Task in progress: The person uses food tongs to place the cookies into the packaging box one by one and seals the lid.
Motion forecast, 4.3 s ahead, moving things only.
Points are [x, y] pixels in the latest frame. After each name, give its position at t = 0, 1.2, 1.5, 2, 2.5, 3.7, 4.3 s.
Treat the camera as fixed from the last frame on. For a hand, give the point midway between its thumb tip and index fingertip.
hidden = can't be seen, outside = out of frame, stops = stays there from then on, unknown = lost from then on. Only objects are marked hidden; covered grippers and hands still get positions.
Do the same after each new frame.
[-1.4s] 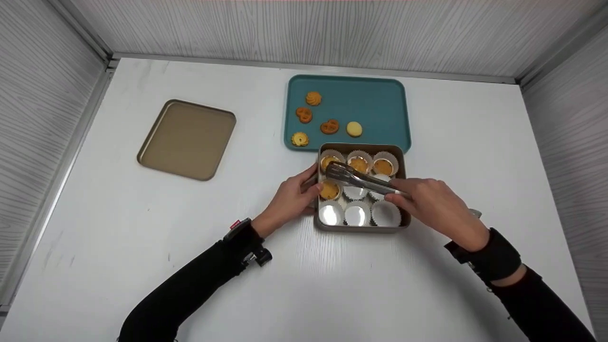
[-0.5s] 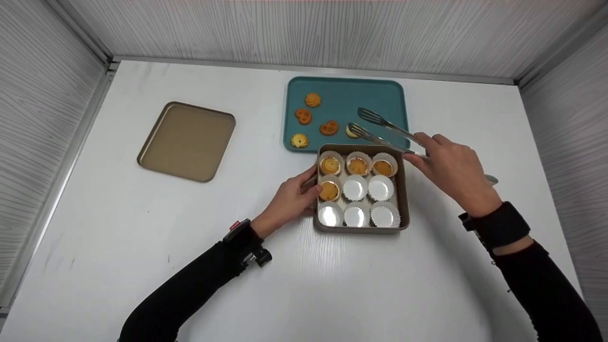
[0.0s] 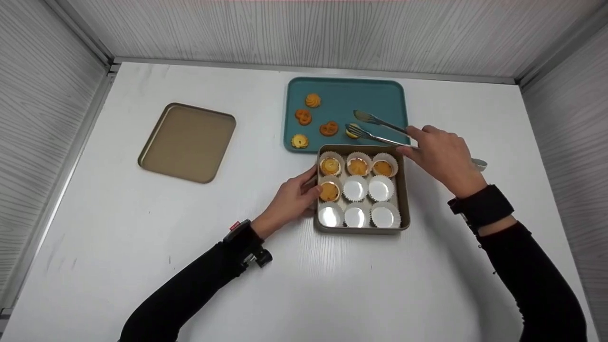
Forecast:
metal food tongs: [407, 139] [408, 138] [407, 139] [407, 139] [409, 140] [416, 147] [421, 172]
pale yellow round cookie: [351, 132] [360, 122] [360, 122] [362, 121] [364, 119] [369, 122] [361, 151]
right hand: [398, 139] [401, 136] [400, 137] [401, 137] [401, 140] [411, 148] [412, 172]

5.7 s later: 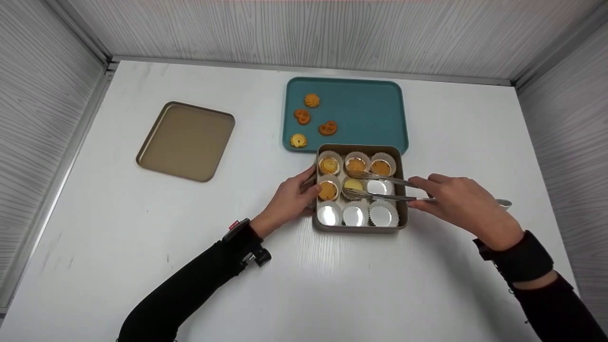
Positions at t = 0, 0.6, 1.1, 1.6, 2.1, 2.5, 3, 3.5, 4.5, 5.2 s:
metal food tongs: [413, 192] [411, 185] [399, 143] [379, 134] [378, 128] [390, 130] [387, 131] [388, 131] [390, 131] [414, 137]
brown pretzel cookie: [328, 128] [328, 128] [328, 128] [328, 128] [329, 125] [335, 121] [336, 121] [337, 121] [343, 118] [363, 116]
right hand: [406, 192] [403, 185] [389, 143] [369, 132] [369, 129] [382, 129] [380, 129] [381, 129] [385, 128] [409, 136]

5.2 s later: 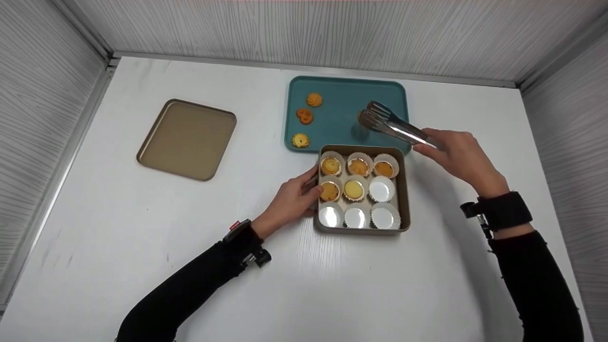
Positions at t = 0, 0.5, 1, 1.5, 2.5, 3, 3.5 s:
metal food tongs: [418, 139] [435, 152] [444, 174] [450, 190] [453, 200] [447, 199] [441, 184]
brown pretzel cookie: [367, 117] [376, 128] [377, 148] [381, 163] [382, 188] stops
right hand: [412, 138] [428, 151] [435, 172] [441, 191] [440, 199] [436, 199] [431, 181]

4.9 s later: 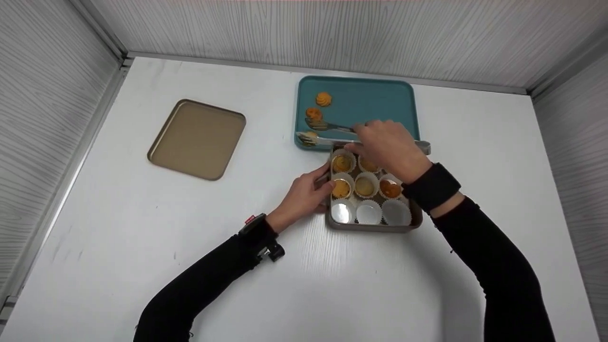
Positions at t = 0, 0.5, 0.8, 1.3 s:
metal food tongs: [357, 138] [371, 133] [384, 131] [385, 130]
yellow swirl ring cookie: [309, 138] [326, 130] [338, 126] [337, 125]
right hand: [349, 140] [363, 138] [374, 136] [374, 131]

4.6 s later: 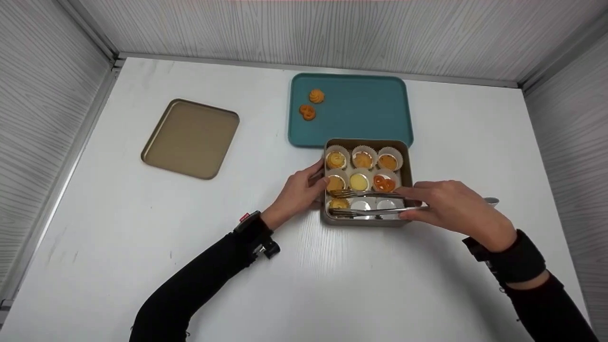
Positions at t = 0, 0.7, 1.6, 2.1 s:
metal food tongs: [404, 203] [403, 201] [385, 121] [366, 108]
right hand: [393, 202] [392, 199] [378, 118] [363, 111]

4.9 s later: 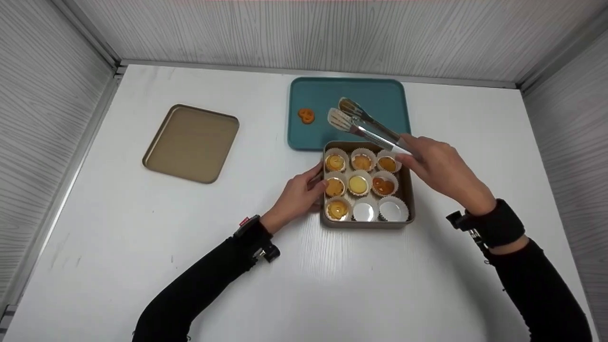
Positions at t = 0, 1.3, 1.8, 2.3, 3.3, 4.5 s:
metal food tongs: [395, 144] [442, 192] [445, 208] [443, 214] [441, 215] [414, 153]
orange swirl cookie: [344, 113] [377, 169] [376, 192] [371, 203] [362, 210] [362, 210]
right hand: [393, 143] [441, 193] [444, 206] [438, 213] [434, 213] [412, 152]

